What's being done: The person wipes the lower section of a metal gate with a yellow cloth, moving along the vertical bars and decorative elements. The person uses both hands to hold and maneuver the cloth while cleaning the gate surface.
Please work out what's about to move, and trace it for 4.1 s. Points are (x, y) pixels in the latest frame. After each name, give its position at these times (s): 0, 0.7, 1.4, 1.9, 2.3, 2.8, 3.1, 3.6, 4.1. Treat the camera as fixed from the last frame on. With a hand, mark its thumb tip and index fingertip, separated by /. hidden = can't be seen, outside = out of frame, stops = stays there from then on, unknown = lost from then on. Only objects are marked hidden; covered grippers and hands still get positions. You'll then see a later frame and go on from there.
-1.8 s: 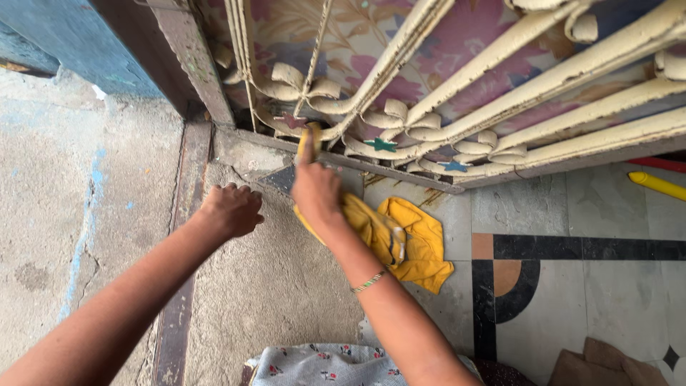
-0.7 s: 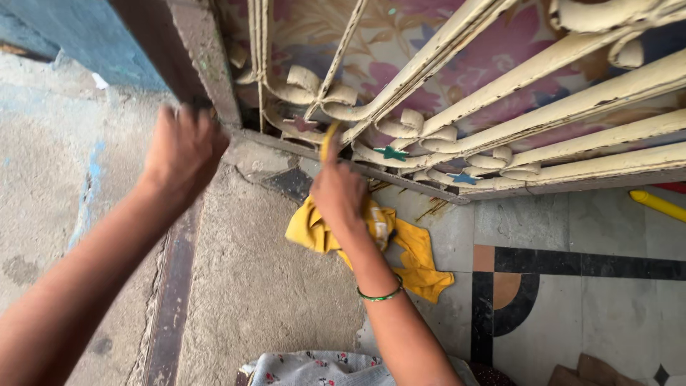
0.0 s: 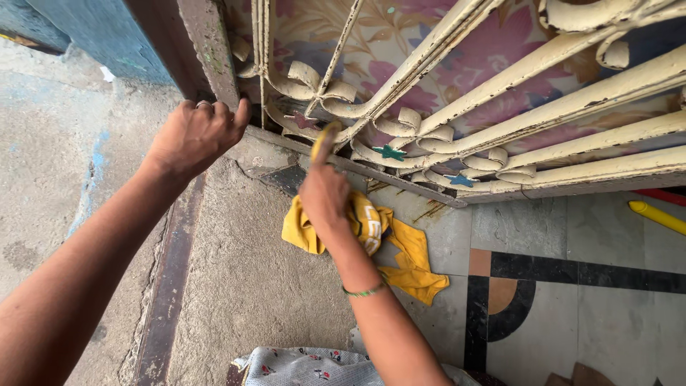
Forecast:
yellow cloth: (362, 236) (344, 233) (321, 221) (334, 227) (357, 235) (333, 222) (350, 242) (350, 240) (342, 228)
left hand: (213, 125)/(245, 96) (240, 110)/(242, 104) (233, 104)/(231, 103) (232, 108)/(223, 114) (236, 101)/(246, 83) (283, 131)/(285, 85) (271, 126)/(291, 75) (276, 122)/(292, 72) (278, 124)/(296, 74)
right hand: (313, 179)/(335, 132) (303, 183)/(311, 170) (274, 172)/(283, 158) (261, 191)/(271, 164) (381, 189)/(375, 160) (314, 123)/(322, 95) (346, 158)/(364, 103) (332, 171)/(366, 103) (319, 157)/(342, 95)

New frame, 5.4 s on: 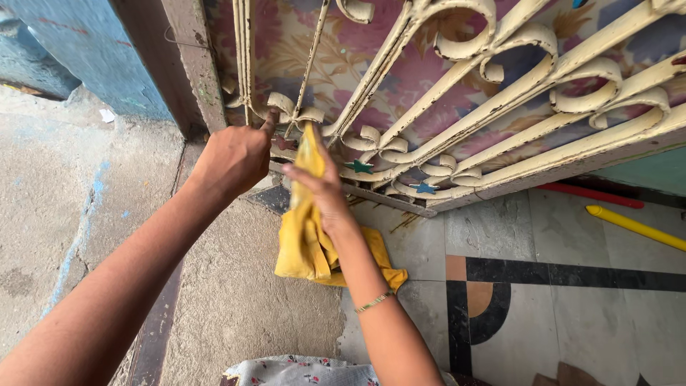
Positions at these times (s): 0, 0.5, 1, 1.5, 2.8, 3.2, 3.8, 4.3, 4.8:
yellow cloth: (316, 231) (318, 225) (313, 227) (322, 236) (315, 234) (327, 235) (351, 234) (333, 238) (326, 227)
left hand: (261, 137)/(264, 123) (259, 141)/(271, 117) (255, 142)/(272, 108) (256, 141)/(264, 117) (251, 140)/(267, 106) (262, 136)/(268, 108) (361, 178)/(357, 188) (324, 219)/(316, 204) (308, 217)/(316, 212)
right hand: (285, 172)/(311, 128) (283, 173)/(307, 115) (287, 171)/(299, 102) (321, 178)/(332, 115) (276, 175)/(307, 127) (340, 191)/(325, 187) (387, 206)/(387, 198) (353, 198)/(362, 170) (343, 178)/(354, 153)

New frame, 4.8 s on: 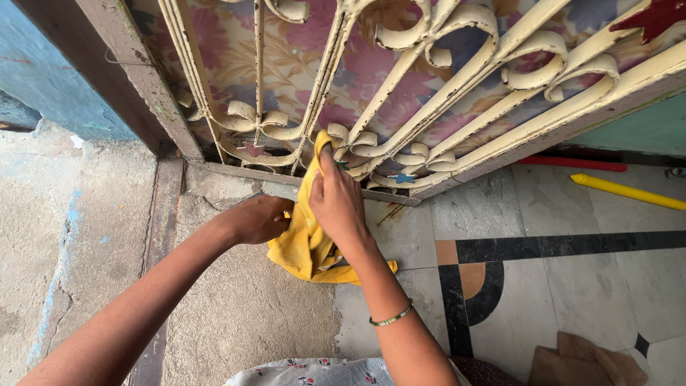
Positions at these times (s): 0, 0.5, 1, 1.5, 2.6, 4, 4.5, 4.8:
yellow cloth: (305, 231) (308, 234) (305, 233) (305, 230) (320, 227) (305, 216) (302, 222) (308, 228)
left hand: (286, 223)/(295, 216) (291, 217)/(293, 213) (288, 206)/(291, 210) (280, 205)/(287, 208) (278, 209)/(290, 208) (264, 217)/(279, 215) (273, 223)/(280, 221) (272, 224)/(282, 221)
right hand: (316, 179)/(325, 152) (320, 175)/(328, 144) (320, 180)/(328, 148) (317, 172)/(321, 145) (325, 176)/(333, 146) (306, 192)/(301, 180) (303, 180)/(314, 151) (309, 178)/(329, 143)

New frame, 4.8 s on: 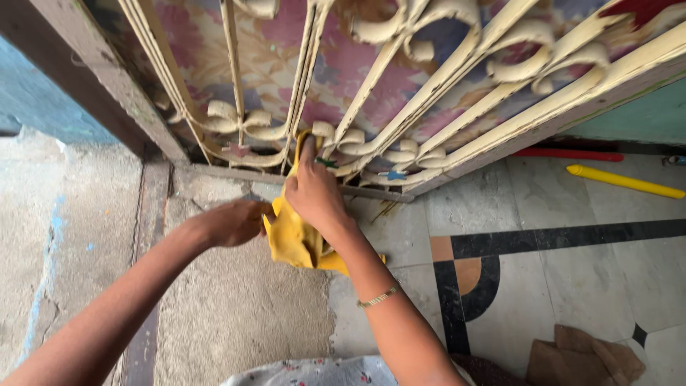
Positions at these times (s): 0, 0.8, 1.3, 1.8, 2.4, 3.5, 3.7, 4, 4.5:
yellow cloth: (297, 227) (301, 234) (301, 212) (300, 227) (312, 217) (315, 218) (315, 216) (316, 218) (322, 215)
left hand: (260, 224)/(271, 221) (263, 230)/(274, 221) (261, 227)/(274, 229) (270, 228)/(282, 225) (270, 239)/(281, 236) (273, 229)/(282, 229) (276, 229)/(283, 231) (271, 227)/(282, 228) (277, 226)/(283, 231)
right hand: (296, 177)/(316, 140) (300, 183)/(322, 143) (285, 168)/(304, 127) (294, 183)/(314, 137) (316, 205)/(323, 179) (330, 185)/(351, 150) (329, 186)/(342, 157) (327, 183)/(346, 146) (325, 184)/(334, 159)

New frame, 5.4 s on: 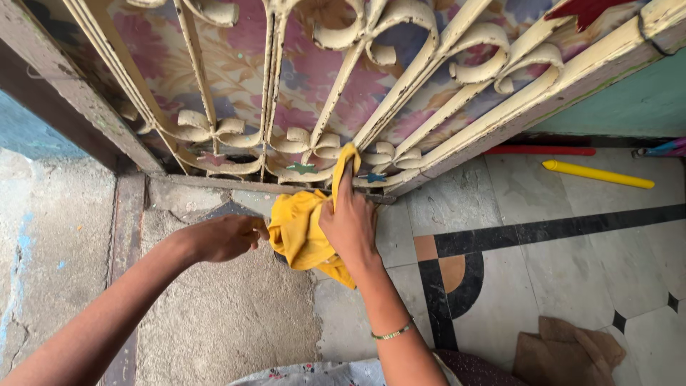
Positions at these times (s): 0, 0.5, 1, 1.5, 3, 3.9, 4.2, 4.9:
yellow cloth: (308, 227) (314, 230) (310, 232) (316, 220) (328, 216) (339, 233) (366, 236) (360, 230)
left hand: (258, 238)/(266, 237) (256, 236)/(268, 238) (255, 236)/(268, 236) (251, 237)/(263, 237) (255, 240)/(263, 240) (264, 219)/(268, 218) (318, 158)/(324, 136) (301, 138)/(323, 124)
right hand: (328, 204)/(353, 158) (330, 203)/(345, 158) (323, 205)/(338, 164) (328, 188)/(328, 163) (334, 181)/(326, 153) (349, 205)/(345, 171) (366, 206)/(353, 176) (374, 215)/(365, 189)

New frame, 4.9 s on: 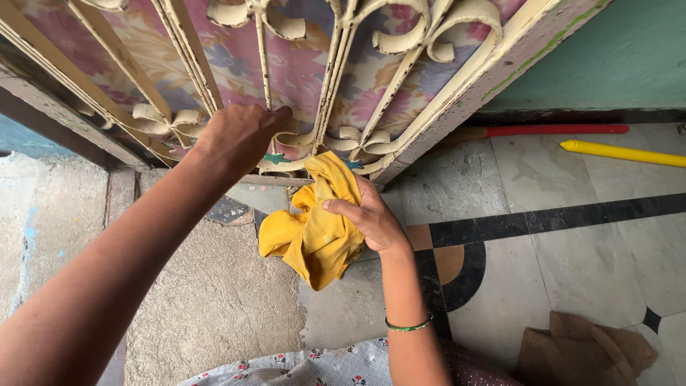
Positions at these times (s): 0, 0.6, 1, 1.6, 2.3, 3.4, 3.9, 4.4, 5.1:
yellow cloth: (316, 220) (316, 217) (313, 217) (309, 215) (292, 218) (273, 210) (276, 205) (267, 207) (267, 208)
left hand: (257, 128)/(281, 113) (266, 124)/(280, 109) (262, 137)/(249, 125) (271, 130)/(271, 101) (233, 88)/(257, 54) (277, 68)/(262, 26) (280, 74)/(261, 35) (269, 69)/(258, 44) (278, 70)/(264, 46)
right hand: (328, 204)/(322, 177) (326, 202)/(322, 177) (327, 202)/(324, 179) (320, 200)/(318, 178) (288, 145)/(292, 132) (270, 188)/(278, 155) (272, 181)/(287, 159) (267, 179)/(283, 157) (262, 179)/(276, 158)

